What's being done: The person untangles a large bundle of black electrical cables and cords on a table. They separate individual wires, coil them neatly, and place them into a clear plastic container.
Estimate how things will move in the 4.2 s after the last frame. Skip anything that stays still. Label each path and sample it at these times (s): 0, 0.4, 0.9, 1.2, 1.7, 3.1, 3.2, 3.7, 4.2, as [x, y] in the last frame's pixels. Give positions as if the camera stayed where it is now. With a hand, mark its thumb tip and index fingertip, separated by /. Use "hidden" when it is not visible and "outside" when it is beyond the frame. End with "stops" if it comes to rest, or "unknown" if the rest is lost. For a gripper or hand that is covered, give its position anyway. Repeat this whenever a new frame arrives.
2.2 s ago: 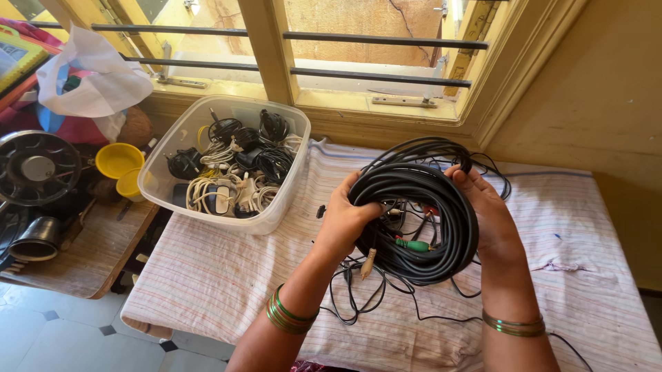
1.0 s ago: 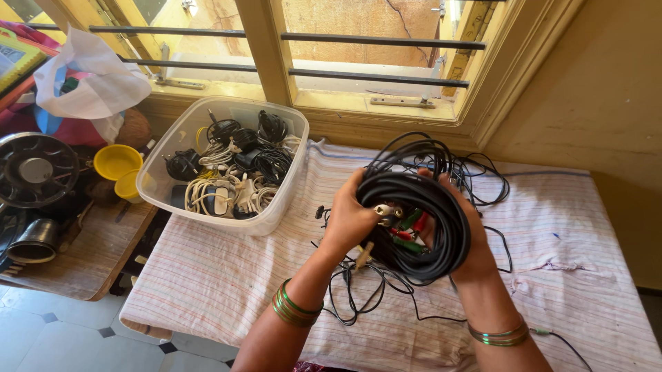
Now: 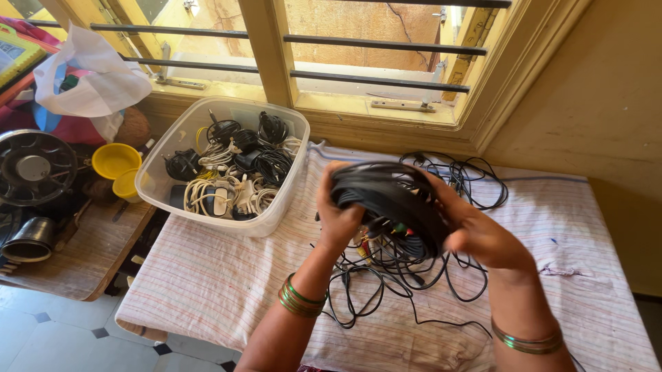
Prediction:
thick black coiled AV cable: [391, 207] [388, 205] [407, 218] [408, 181] [400, 146] [356, 197] [337, 194] [228, 152] [228, 165]
left hand: [364, 191]/[354, 168] [366, 181]/[353, 156] [382, 185]/[368, 164] [372, 157]/[352, 136] [365, 147]/[348, 127] [324, 182]/[318, 159] [308, 183]/[303, 157] [216, 137]/[181, 99] [202, 164]/[188, 132]
right hand: [447, 238]/[411, 175] [431, 205]/[407, 200] [419, 223]/[410, 221] [511, 154]/[506, 134] [411, 196]/[389, 166] [400, 161]/[377, 163] [354, 184]/[355, 154] [251, 130]/[252, 119] [244, 146]/[257, 144]

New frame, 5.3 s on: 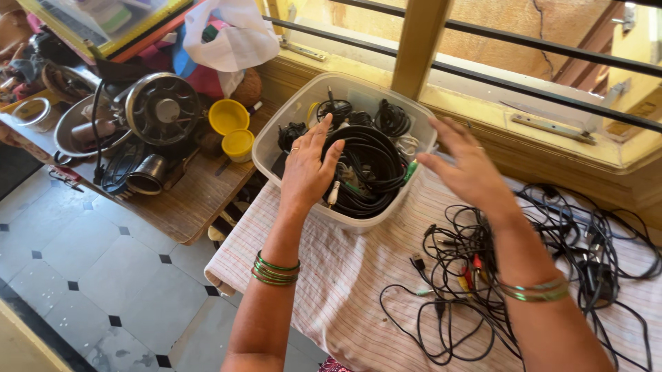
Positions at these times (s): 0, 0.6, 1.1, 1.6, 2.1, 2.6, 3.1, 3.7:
tangle of thin black cables: [517, 258] [517, 258] [527, 276] [525, 271] [521, 267] [535, 272] stops
left hand: [341, 143]/[328, 113] [363, 150]/[355, 120] [512, 256]/[518, 247] [480, 242]/[501, 234] [467, 229]/[477, 224] [502, 273]/[510, 232] [488, 245]/[500, 241] [492, 247]/[501, 242]
right hand: [418, 157]/[431, 118] [587, 242]/[598, 222] [538, 251]/[536, 242] [513, 260]/[521, 248] [530, 255]/[540, 248] [556, 258]/[561, 258] outside [589, 293]/[620, 277]

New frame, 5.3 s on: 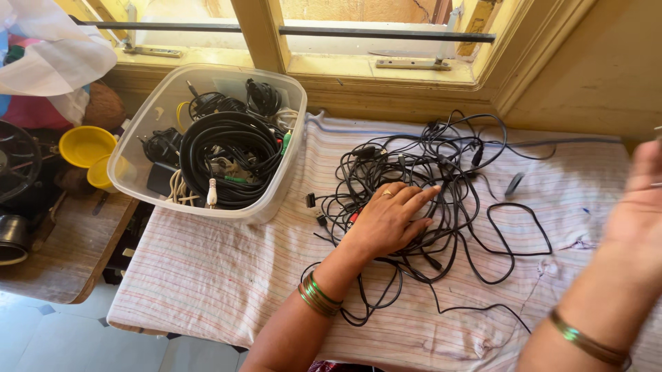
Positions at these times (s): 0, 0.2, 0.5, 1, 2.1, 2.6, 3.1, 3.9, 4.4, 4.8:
black charger with thin cord: hidden hidden hidden [435, 193] [314, 155] [352, 199] [380, 223] [355, 206] [361, 208] [367, 208]
tangle of thin black cables: [409, 196] [412, 199] [404, 202] [395, 200] stops
left hand: [429, 220]/[435, 187] [423, 217]/[430, 182] [385, 200]/[401, 172] [418, 210]/[423, 180] [289, 156]/[311, 143] [346, 180]/[363, 156] [381, 183]/[402, 193] [337, 169]/[364, 171] [356, 167]/[379, 159] [378, 180]/[368, 147]

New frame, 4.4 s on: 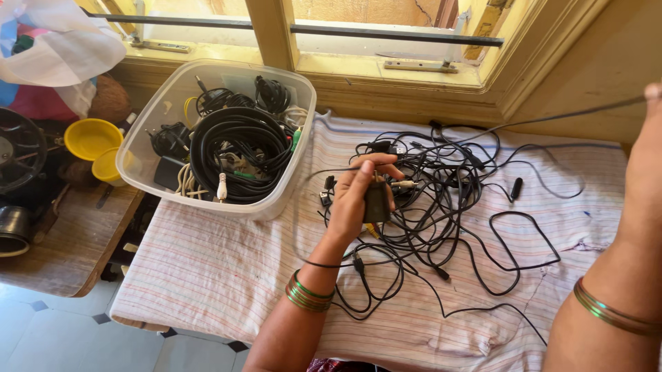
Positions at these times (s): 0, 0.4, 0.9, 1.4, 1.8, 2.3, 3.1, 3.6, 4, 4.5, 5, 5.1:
black charger with thin cord: [375, 203] [380, 203] [369, 198] [380, 190] [387, 167] [373, 167] [418, 197] [377, 168] [397, 181] [397, 169] [411, 195] [419, 208]
left hand: [367, 163]/[390, 156] [388, 176]/[378, 144] [361, 178]/[359, 130] [381, 174]/[363, 128] [389, 171]/[375, 136] [375, 166]/[359, 134] [412, 205]/[423, 173] [369, 174]/[362, 146] [394, 187]/[397, 161] [392, 179]/[387, 148] [405, 202]/[413, 174] [411, 215]/[421, 186]

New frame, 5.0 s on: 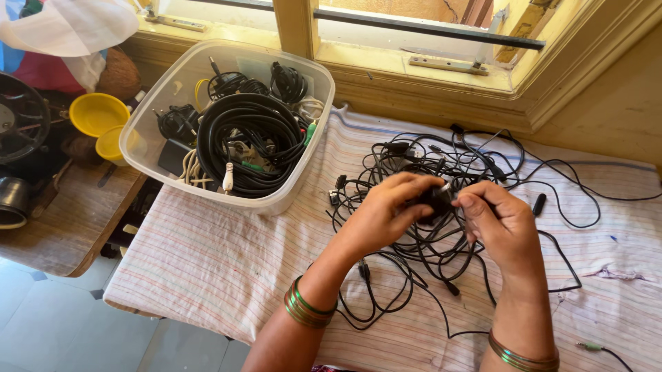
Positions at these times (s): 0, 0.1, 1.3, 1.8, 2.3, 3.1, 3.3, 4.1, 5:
black charger with thin cord: [434, 204] [442, 218] [408, 172] [438, 210] [399, 158] [397, 160] [406, 171] [414, 174] [423, 181]
left hand: [428, 211]/[440, 182] [433, 225]/[447, 196] [401, 180]/[402, 149] [427, 215]/[439, 186] [390, 167]/[387, 138] [393, 170]/[390, 140] [401, 182]/[409, 153] [403, 176]/[401, 151] [412, 183]/[410, 159]
right hand: [464, 197]/[457, 202] [469, 194]/[466, 197] [415, 207]/[411, 197] [465, 189]/[472, 194] [405, 214]/[404, 210] [406, 216]/[408, 213] [443, 205]/[438, 207] [440, 187]/[445, 183] [445, 188]/[449, 173]

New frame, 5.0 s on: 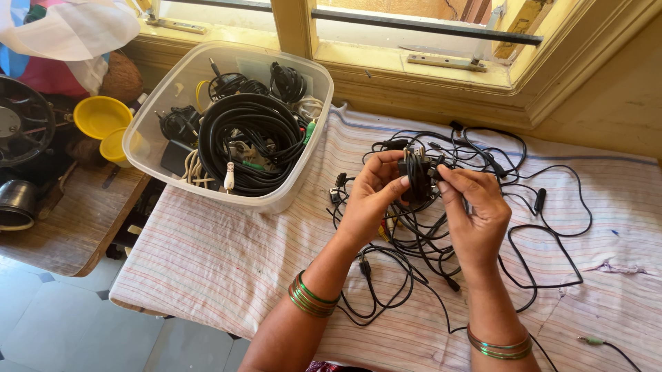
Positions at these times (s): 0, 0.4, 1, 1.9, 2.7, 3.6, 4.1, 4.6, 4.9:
black charger with thin cord: [418, 177] [419, 180] [422, 182] [428, 188] [423, 182] [424, 182] [423, 189] [423, 188] [428, 191]
left hand: [408, 179]/[406, 155] [410, 183]/[408, 159] [416, 190]/[407, 165] [419, 190]/[416, 168] [416, 184]/[409, 164] [416, 180]/[410, 167] [415, 186]/[425, 165] [411, 182]/[423, 166] [415, 186]/[425, 172]
right hand: [440, 183]/[443, 168] [438, 186]/[435, 174] [440, 184]/[437, 173] [443, 185]/[442, 175] [435, 179]/[434, 167] [440, 179]/[434, 173] [432, 180]/[428, 174] [440, 178]/[438, 171] [445, 181]/[441, 175]

